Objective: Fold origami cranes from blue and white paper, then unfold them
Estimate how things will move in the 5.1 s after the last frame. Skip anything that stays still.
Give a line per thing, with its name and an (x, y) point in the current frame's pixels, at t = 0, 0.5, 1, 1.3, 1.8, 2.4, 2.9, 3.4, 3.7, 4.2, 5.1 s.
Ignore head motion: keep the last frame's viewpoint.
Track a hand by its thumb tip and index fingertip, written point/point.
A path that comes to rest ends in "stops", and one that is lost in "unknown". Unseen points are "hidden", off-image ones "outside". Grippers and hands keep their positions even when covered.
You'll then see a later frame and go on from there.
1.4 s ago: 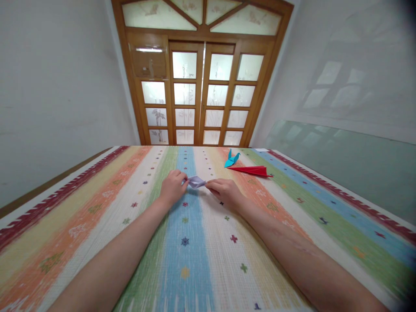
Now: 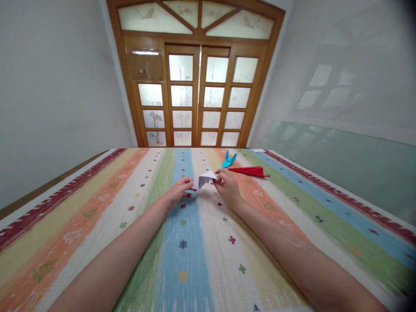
white origami paper: (204, 180) (205, 184) (204, 186) (198, 181) (198, 176) (205, 176) (204, 175) (198, 180) (195, 181) (198, 173) (205, 183)
left hand: (196, 183)/(191, 186) (198, 185)/(193, 187) (195, 185)/(191, 187) (185, 178)/(186, 181) unknown
right hand: (215, 180)/(219, 184) (215, 178)/(212, 179) (214, 178)/(214, 182) (213, 179)/(211, 179) (221, 172)/(220, 174) (219, 171)/(218, 173) (219, 173)/(216, 174) (219, 171)/(214, 174) (217, 175)/(213, 175) (216, 174)/(214, 174) (204, 189)/(204, 186)

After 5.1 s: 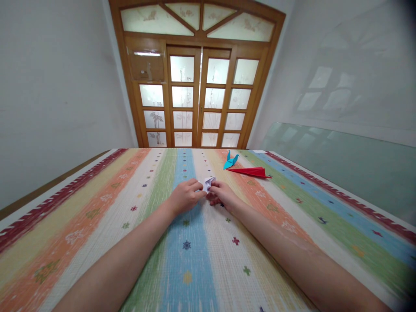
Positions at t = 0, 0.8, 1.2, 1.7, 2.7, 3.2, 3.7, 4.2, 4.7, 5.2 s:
white origami paper: (208, 184) (204, 187) (202, 185) (199, 183) (197, 195) (195, 185) (189, 183) (186, 191) (191, 192) (193, 195)
left hand: (202, 195)/(206, 198) (198, 185)/(198, 189) (195, 181)/(194, 188) (186, 176)/(188, 179) (189, 187)/(187, 187) (178, 175)/(176, 175) unknown
right hand: (207, 190)/(206, 187) (209, 185)/(204, 180) (211, 183)/(208, 180) (216, 179)/(215, 171) (207, 188)/(210, 193) (215, 181)/(216, 180) (214, 183)/(215, 181) (209, 189)/(214, 196) (211, 182)/(219, 194) (206, 190)/(205, 187)

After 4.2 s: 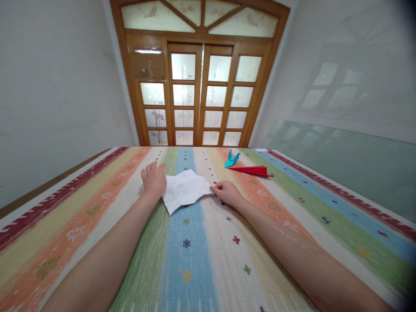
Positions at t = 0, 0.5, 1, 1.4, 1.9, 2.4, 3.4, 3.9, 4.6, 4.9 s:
white origami paper: (186, 189) (191, 190) (193, 193) (195, 196) (192, 196) (194, 193) (163, 170) (122, 176) (115, 176) (117, 176)
left hand: (164, 175)/(163, 165) (191, 193)/(188, 184) (201, 199)/(198, 187) (193, 193)/(190, 184) (186, 189)/(181, 181) (206, 208)/(205, 192) (160, 173)/(164, 165) (135, 182)/(137, 174) (143, 180)/(141, 182) (163, 181)/(162, 175)
right hand: (210, 187)/(215, 195) (211, 181)/(220, 193) (207, 188)/(205, 185) (205, 210)/(201, 188) (202, 200)/(201, 186) (209, 190)/(209, 182) (217, 183)/(213, 180) (217, 186)/(212, 185) (216, 187)/(212, 188) (212, 187)/(212, 183)

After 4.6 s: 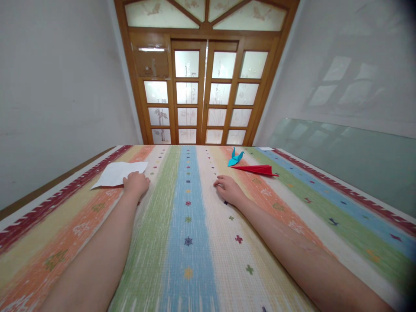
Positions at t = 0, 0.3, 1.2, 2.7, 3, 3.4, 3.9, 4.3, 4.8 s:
blue origami crane: (235, 159) (235, 159) (235, 159) (231, 156) (221, 157) (222, 206) (233, 230) (224, 249) (224, 252)
left hand: (146, 178)/(144, 180) (166, 180)/(165, 173) (176, 186)/(174, 177) (171, 183)/(173, 181) (171, 182)/(173, 181) (173, 190)/(172, 185) (199, 223)/(205, 211) (201, 227)/(207, 219) (199, 229)/(204, 222)
right hand: (218, 186)/(214, 187) (215, 186)/(214, 182) (218, 185)/(219, 177) (234, 151)/(237, 149) (227, 153)/(227, 151) (223, 196)/(221, 191) (230, 211)/(225, 208) (223, 229)/(218, 227) (221, 233)/(217, 230)

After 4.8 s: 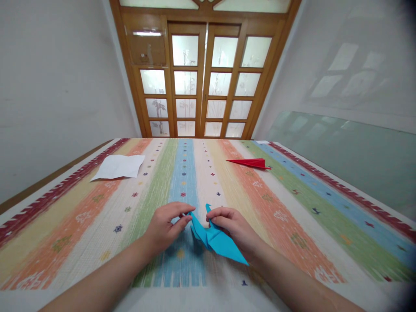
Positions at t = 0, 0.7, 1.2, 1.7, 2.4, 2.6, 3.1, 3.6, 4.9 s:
blue origami crane: (209, 236) (212, 231) (213, 234) (212, 230) (200, 226) (205, 222) (196, 232) (203, 235) (198, 218)
left hand: (190, 217)/(195, 211) (190, 212)/(191, 220) (191, 215)/(190, 217) (190, 210)/(189, 214) (187, 204)/(190, 210) (188, 212)/(190, 205) (191, 210)/(189, 218) (195, 216)/(192, 222) (185, 222)/(194, 220)
right hand: (209, 220)/(207, 218) (213, 218)/(207, 219) (216, 217)/(207, 220) (215, 216)/(217, 212) (209, 216)/(206, 217) (214, 210)/(212, 214) (208, 218)/(208, 222) (203, 225)/(201, 229) (233, 190)/(225, 189)

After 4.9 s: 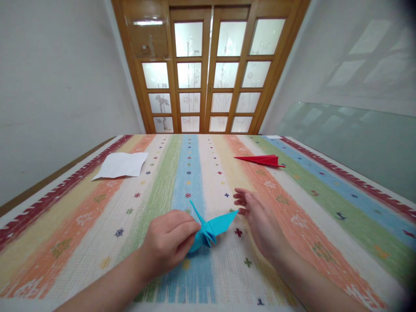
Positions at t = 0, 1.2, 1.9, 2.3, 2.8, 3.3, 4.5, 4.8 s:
blue origami crane: (206, 231) (214, 243) (211, 242) (210, 243) (208, 244) (210, 242) (207, 244) (205, 244)
left hand: (190, 231)/(200, 230) (198, 226)/(201, 219) (198, 221)/(200, 212) (196, 219)/(199, 212) (193, 220)/(197, 216) (188, 220)/(196, 218) (196, 215)/(195, 222) (198, 220)/(198, 225)
right hand: (245, 193)/(234, 191) (214, 229)/(212, 232) (214, 231)/(212, 233) (214, 230)/(211, 233) (212, 233)/(210, 236) (214, 230)/(212, 235) (211, 232)/(214, 242) (211, 238)/(209, 237)

